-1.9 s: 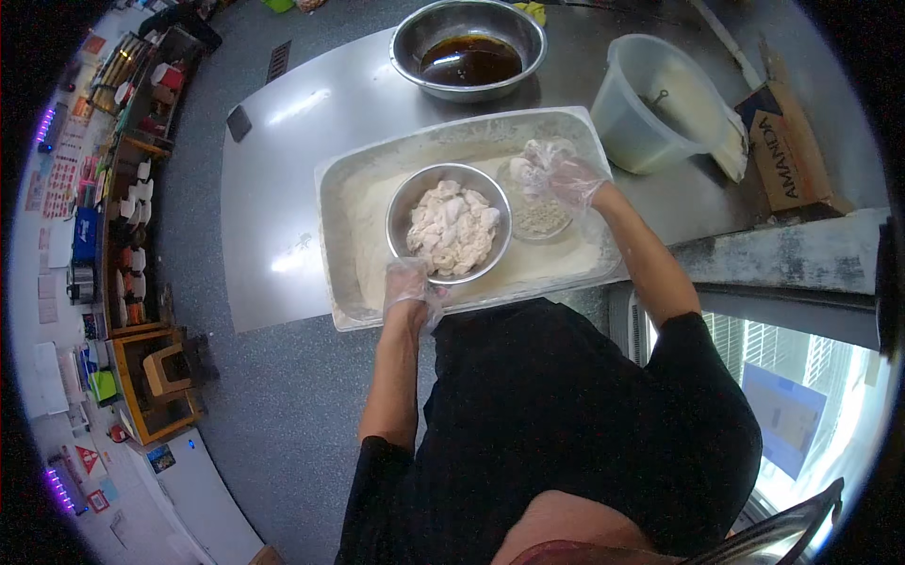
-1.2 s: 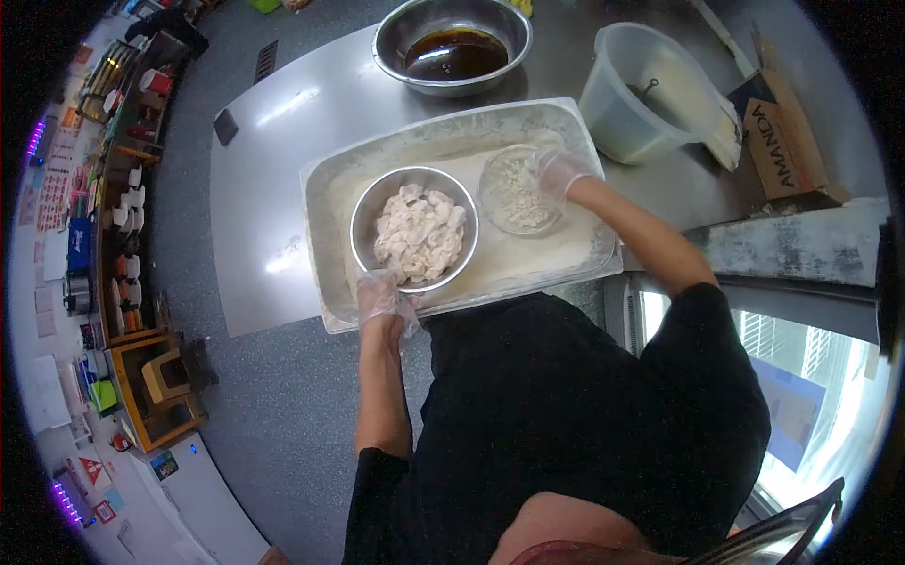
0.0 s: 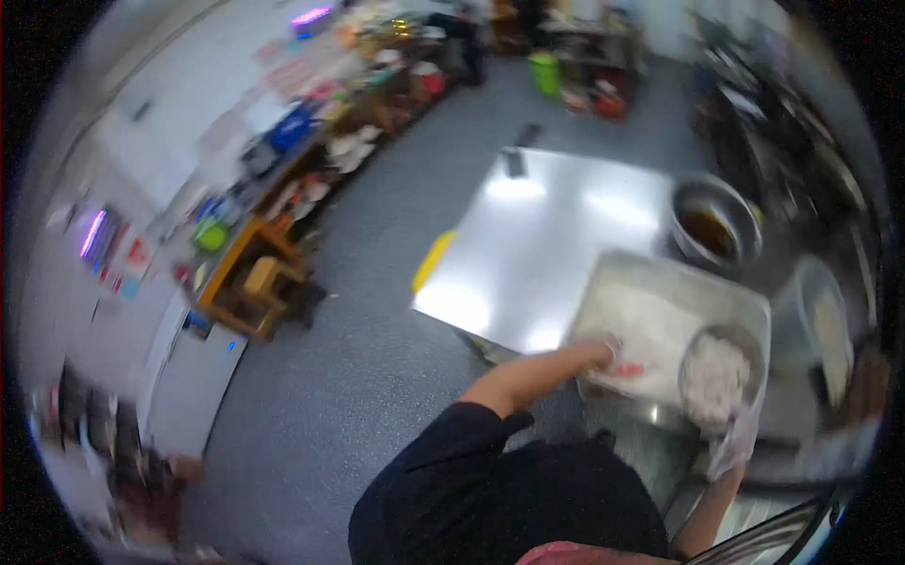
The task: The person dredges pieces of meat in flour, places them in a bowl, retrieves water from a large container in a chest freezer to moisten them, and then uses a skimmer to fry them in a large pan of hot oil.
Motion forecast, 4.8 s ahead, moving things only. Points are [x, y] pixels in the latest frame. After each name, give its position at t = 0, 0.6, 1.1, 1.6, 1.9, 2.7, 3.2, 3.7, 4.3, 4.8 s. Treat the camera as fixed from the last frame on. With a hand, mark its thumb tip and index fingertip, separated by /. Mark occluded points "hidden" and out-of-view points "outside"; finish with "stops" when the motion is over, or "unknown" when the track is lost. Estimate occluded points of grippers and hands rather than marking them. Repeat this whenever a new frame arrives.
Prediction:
small steel bowl of meat: [721, 379] [694, 551] outside outside outside outside [610, 527] [422, 391] [317, 256] [306, 238]
red-handled wire skimmer: [693, 360] [705, 332] [702, 343] [709, 324] [724, 457] [613, 363] [588, 383] stops
left hand: [626, 360]/[616, 343] [619, 350]/[614, 343] [601, 339]/[601, 334] [585, 381]/[587, 375] [563, 500]/[580, 489] [576, 396]/[567, 399] [546, 435]/[548, 433] [395, 393]/[405, 393] [302, 263]/[312, 261] [299, 247]/[304, 245]
right hand: [736, 393]/[729, 383] outside outside outside outside outside [597, 557]/[603, 552] [430, 407]/[438, 407] [353, 233]/[367, 233] [325, 164]/[330, 163]

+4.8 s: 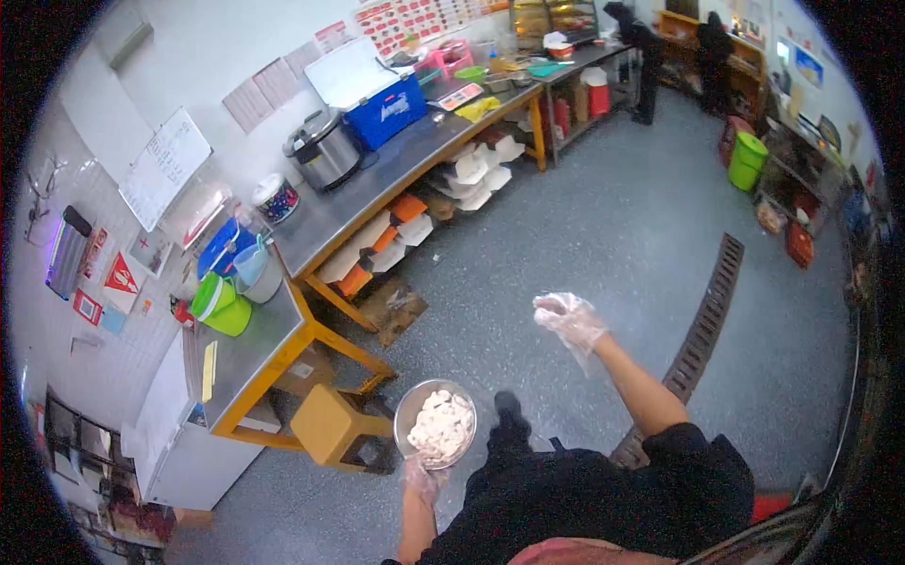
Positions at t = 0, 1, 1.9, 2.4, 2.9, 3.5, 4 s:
small steel bowl of meat: [436, 424] [386, 221] [390, 256] [315, 300] [296, 296] [239, 405] [254, 423]
long steel ladle: hidden hidden hidden [275, 277] [314, 306] [268, 416] [246, 416]
left hand: [425, 449]/[428, 431] [402, 251]/[405, 257] [417, 285]/[417, 287] [355, 327]/[350, 332] [336, 323]/[335, 328] [282, 417]/[284, 420] [293, 457]/[292, 455]
right hand: [538, 324]/[540, 311] [440, 128]/[437, 131] [383, 157]/[384, 163] [294, 234]/[293, 238] [305, 282]/[301, 291] [212, 365]/[221, 374] [257, 398]/[255, 404]

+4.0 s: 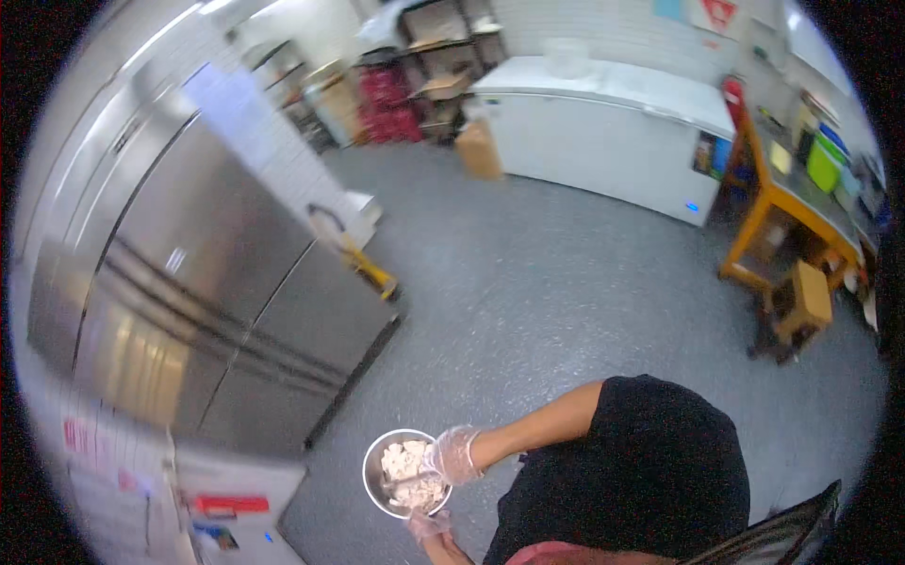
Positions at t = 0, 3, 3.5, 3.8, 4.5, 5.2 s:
small steel bowl of meat: [407, 473] [616, 379] stops
long steel ladle: [407, 480] [677, 343] [633, 286] [633, 253] [648, 354] [633, 388]
white chest freezer lid: [534, 75] [534, 75] [489, 297] [462, 290] [447, 264] [459, 124]
left hand: [411, 505]/[411, 500] [440, 370]/[444, 366] [416, 359]/[422, 360] [402, 353]/[414, 357] [350, 266]/[336, 261] [445, 95]/[446, 75]
right hand: [440, 481]/[430, 470] [682, 413]/[685, 403] [666, 318]/[666, 309] [679, 321]/[671, 298] [680, 398]/[674, 402] [624, 448]/[618, 444]

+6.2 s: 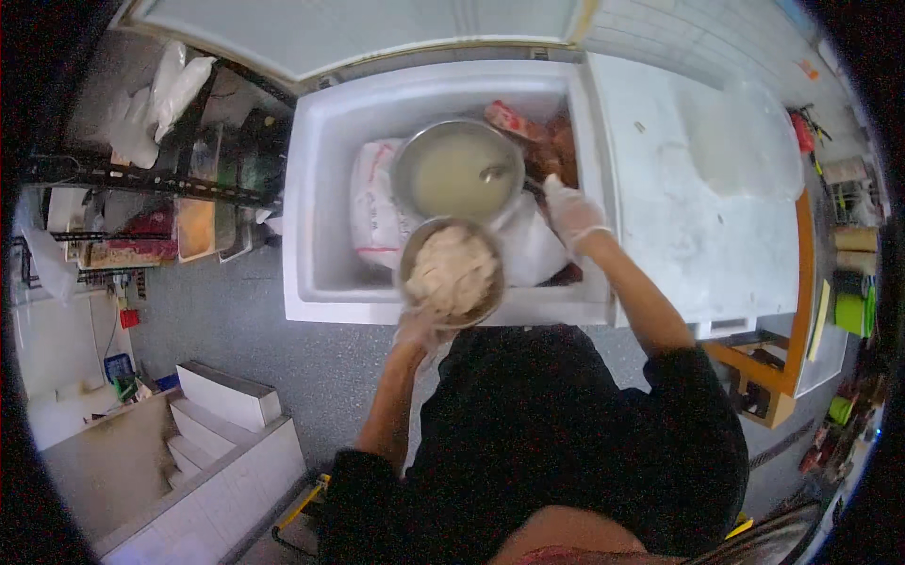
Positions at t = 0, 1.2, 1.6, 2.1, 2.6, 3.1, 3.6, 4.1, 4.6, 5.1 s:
small steel bowl of meat: [451, 273] [354, 257] [391, 198] [427, 182] [381, 222] [369, 219] [415, 191] [424, 185] stops
long steel ladle: [515, 178] [473, 211] [486, 174] [445, 161] [483, 200] [476, 197] [420, 170] [437, 192] [448, 166] [454, 190]
left hand: [435, 295]/[442, 297] [361, 283]/[369, 278] [408, 241]/[401, 230] [418, 207]/[427, 210] [393, 259]/[391, 252] [386, 249]/[383, 240] [413, 222]/[416, 215] [416, 207]/[425, 200] stops
right hand: [565, 202]/[555, 179] [505, 216]/[505, 214] [526, 187]/[528, 192] [493, 185]/[486, 166] [503, 208]/[506, 208] [509, 203]/[515, 203] [466, 195]/[453, 171] [483, 231]/[475, 196] [489, 206]/[487, 176] [513, 240]/[510, 221]

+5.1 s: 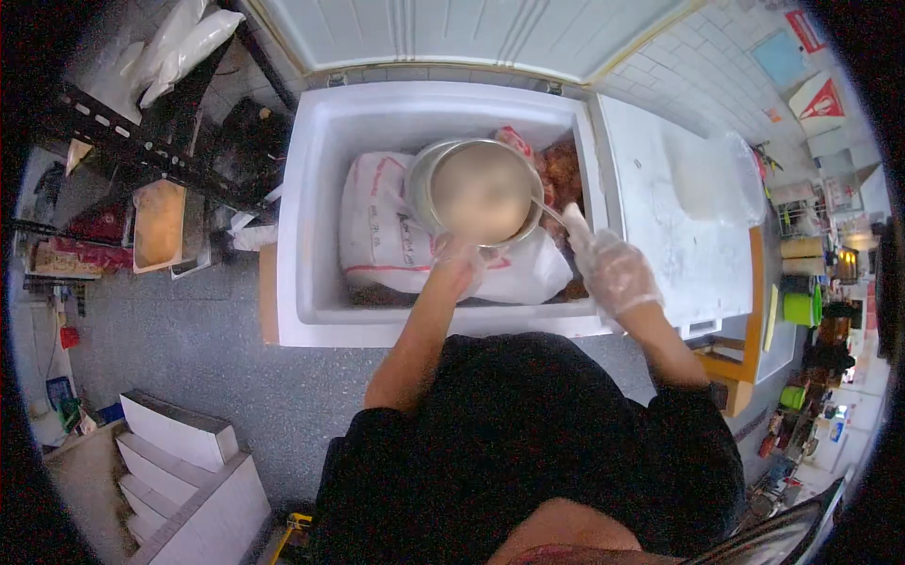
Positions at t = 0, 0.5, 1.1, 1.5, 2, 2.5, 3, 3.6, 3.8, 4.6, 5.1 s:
small steel bowl of meat: [485, 194] [483, 186] [465, 182] [472, 184] [472, 186] [458, 181] [426, 188] [281, 337] [254, 408] [278, 430] outside
long steel ladle: [534, 202] [527, 170] [512, 218] [526, 167] [506, 213] [497, 203] [465, 211] [323, 328] [284, 389] [282, 502] outside
white chest freezer lid: [460, 34] [460, 34] [460, 34] [460, 34] [460, 34] [460, 34] [460, 34] outside [346, 122] [291, 196] [291, 196]
left hand: [474, 220]/[476, 214] [479, 214]/[481, 208] [460, 209]/[458, 201] [469, 212]/[472, 206] [468, 215]/[471, 208] [461, 210]/[457, 199] [421, 220]/[423, 211] [292, 372]/[297, 350] [275, 439]/[280, 422] [287, 465]/[286, 440] outside
right hand: [593, 254]/[587, 237] [571, 229]/[562, 202] [582, 267]/[566, 231] [574, 223]/[564, 180] [563, 251]/[560, 235] [537, 232]/[532, 202] outside outside [540, 153]/[544, 70] [344, 551]/[370, 528] outside

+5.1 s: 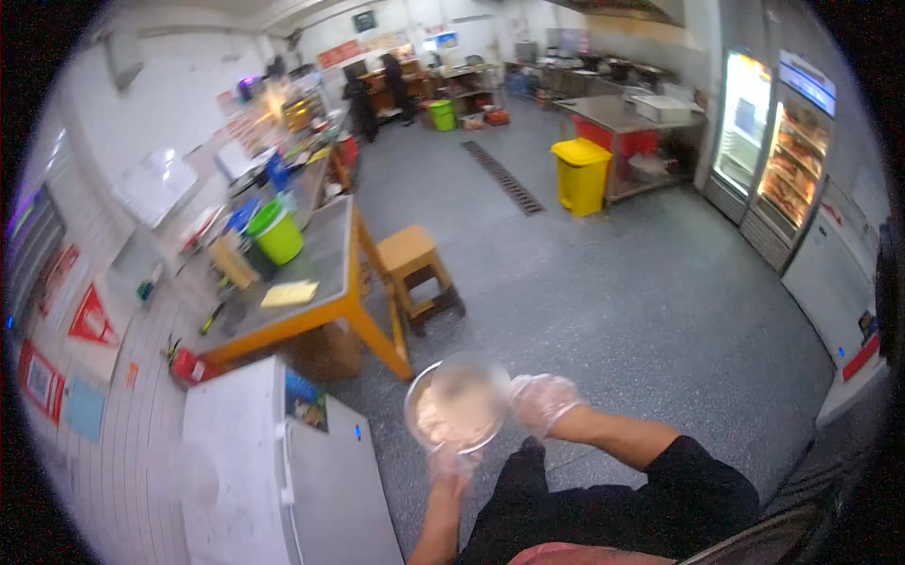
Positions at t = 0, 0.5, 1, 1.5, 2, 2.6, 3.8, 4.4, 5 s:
small steel bowl of meat: [455, 407] [548, 173] [577, 143] [599, 114] [601, 94] [602, 80] [591, 80] stops
long steel ladle: [481, 381] [567, 145] [591, 123] [612, 119] [612, 95] [611, 84] [608, 79] [617, 84] [607, 73]
left hand: [451, 430]/[453, 421] [532, 182]/[537, 186] [568, 144]/[572, 147] [595, 114]/[598, 117] [599, 93]/[600, 95] [603, 83]/[603, 84] [594, 83]/[595, 85] [592, 81]/[578, 82] [592, 80]/[578, 83]
right hand: [522, 393]/[510, 373] [591, 161]/[591, 153] [614, 127]/[612, 124] [621, 115]/[624, 119] [620, 93]/[623, 96] [616, 80]/[623, 86] [616, 73]/[617, 74] [624, 79]/[626, 80] [625, 69]/[623, 67]

